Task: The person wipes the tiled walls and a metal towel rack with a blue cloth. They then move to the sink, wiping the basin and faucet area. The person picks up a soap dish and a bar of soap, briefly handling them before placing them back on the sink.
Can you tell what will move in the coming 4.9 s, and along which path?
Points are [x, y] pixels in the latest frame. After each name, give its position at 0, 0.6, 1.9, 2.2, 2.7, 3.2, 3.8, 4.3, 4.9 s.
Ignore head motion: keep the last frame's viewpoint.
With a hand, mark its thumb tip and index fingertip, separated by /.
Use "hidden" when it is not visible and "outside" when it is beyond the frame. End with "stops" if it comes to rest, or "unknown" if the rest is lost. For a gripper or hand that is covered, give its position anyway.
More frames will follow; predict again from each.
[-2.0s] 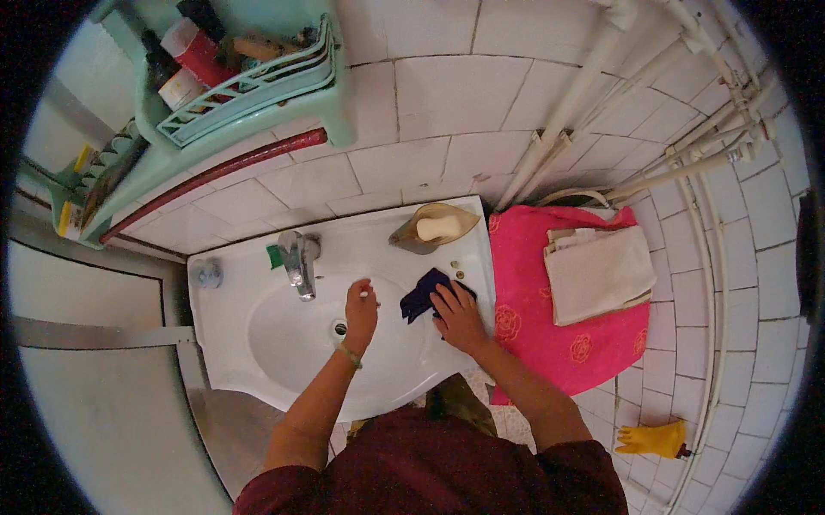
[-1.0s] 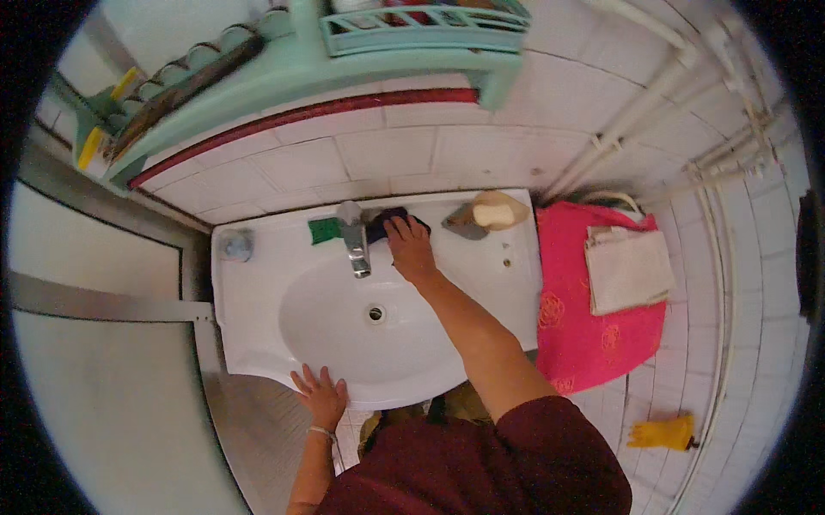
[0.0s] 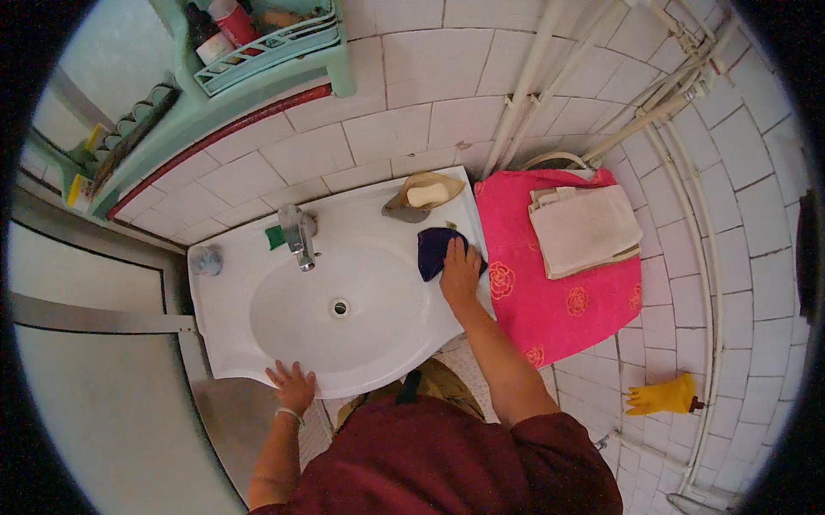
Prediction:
dark blue cloth: [442, 252] [443, 254] [363, 370] [319, 378] [300, 378] [251, 321] [262, 266] [247, 322] [244, 351]
left hand: [313, 378]/[297, 365] [312, 378]/[297, 365] [315, 372]/[301, 359] [332, 364]/[320, 354] [319, 374]/[291, 370] [274, 319]/[249, 301] [288, 275]/[267, 245] [263, 324]/[248, 306] [260, 348]/[239, 337]
right hand: [450, 262]/[456, 241] [458, 274]/[457, 252] [385, 382]/[367, 368] [343, 394]/[322, 381] [464, 301]/[465, 275] [470, 305]/[477, 280] [469, 305]/[477, 282] [382, 324]/[378, 298] [213, 278]/[209, 237]

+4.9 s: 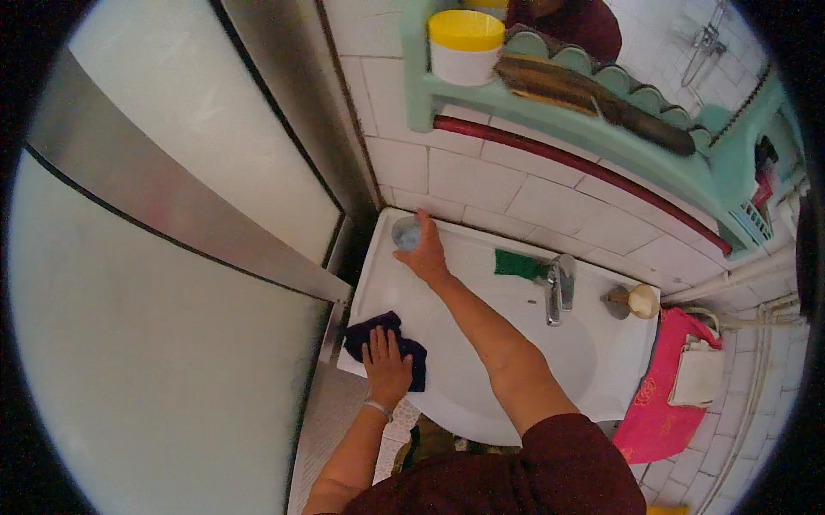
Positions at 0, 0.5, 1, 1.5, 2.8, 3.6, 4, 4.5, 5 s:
dark blue cloth: [385, 349] [385, 347] [376, 336] [372, 333] [414, 258] [442, 268] [403, 255] [383, 313] [369, 360]
clear cup with light blue contents: [407, 234] [462, 283] [613, 412] [634, 432] [569, 417] [569, 429] [547, 416] [548, 428] [558, 425]
left hand: [408, 355]/[389, 331] [408, 354]/[388, 330] [395, 345]/[375, 318] [391, 340]/[372, 314] [437, 257]/[421, 235] [455, 276]/[452, 250] [416, 257]/[412, 232] [399, 317]/[392, 291] [384, 371]/[376, 350]
right hand: [396, 255]/[419, 209] [441, 309]/[477, 249] [574, 433]/[620, 426] [603, 447]/[639, 436] [544, 433]/[600, 402] [543, 443]/[592, 412] [519, 436]/[573, 394] [521, 447]/[570, 404] [533, 446]/[585, 400]

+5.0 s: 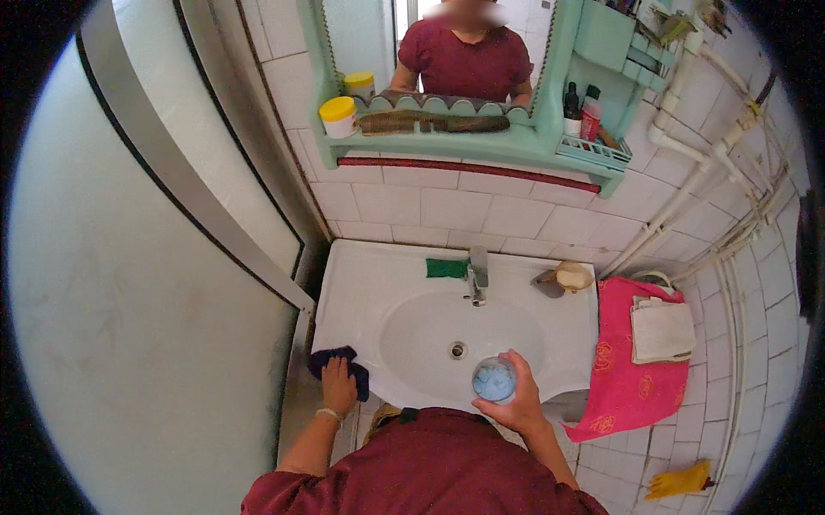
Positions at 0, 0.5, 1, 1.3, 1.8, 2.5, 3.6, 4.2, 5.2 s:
dark blue cloth: [338, 370] [344, 349] [354, 292] [352, 274] [341, 295] [338, 367] [389, 329] [372, 334] [352, 329]
clear cup with light blue contents: [494, 380] [494, 375] [487, 372] [486, 376] [496, 390] [512, 406] [366, 264] [352, 258] [357, 255]
left hand: [352, 377]/[343, 360] [361, 349]/[347, 328] [369, 286]/[352, 270] [365, 264]/[346, 249] [357, 294]/[343, 275] [349, 375]/[340, 356] [399, 331]/[405, 313] [386, 340]/[385, 317] [341, 335]/[343, 319]
right hand: [478, 404]/[512, 353] [476, 397]/[510, 351] [468, 395]/[505, 349] [466, 397]/[507, 355] [477, 413]/[516, 366] [493, 426]/[534, 383] [362, 284]/[379, 241] [346, 275]/[362, 242] [475, 388]/[476, 370]

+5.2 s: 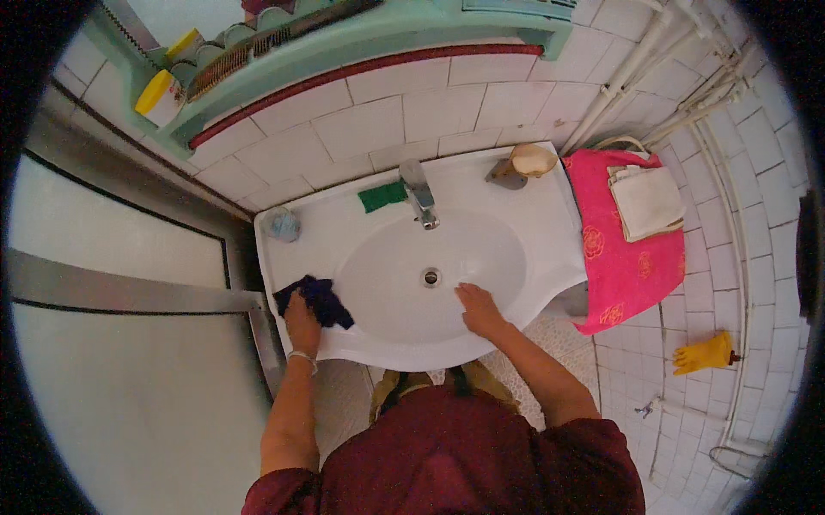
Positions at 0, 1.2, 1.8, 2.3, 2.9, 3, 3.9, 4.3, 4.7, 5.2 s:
dark blue cloth: [313, 301] [493, 330] [324, 343] [308, 315] [417, 346] [441, 340] [547, 255] [519, 230] [468, 202] [440, 201]
left hand: [305, 312]/[300, 295] [502, 354]/[505, 328] [338, 353]/[314, 340] [319, 327]/[297, 312] [427, 359]/[418, 348] [451, 354]/[442, 339] [351, 337]/[326, 346] [364, 348]/[338, 359] [369, 349]/[343, 360] [370, 350]/[343, 363]
right hand: [465, 312]/[459, 293] [510, 312]/[510, 294] [516, 312]/[514, 295] [517, 315]/[514, 296] [513, 316]/[510, 296] [500, 319]/[498, 294] [554, 263]/[556, 244] [521, 244]/[520, 218] [470, 223]/[462, 193] [435, 223]/[424, 194]

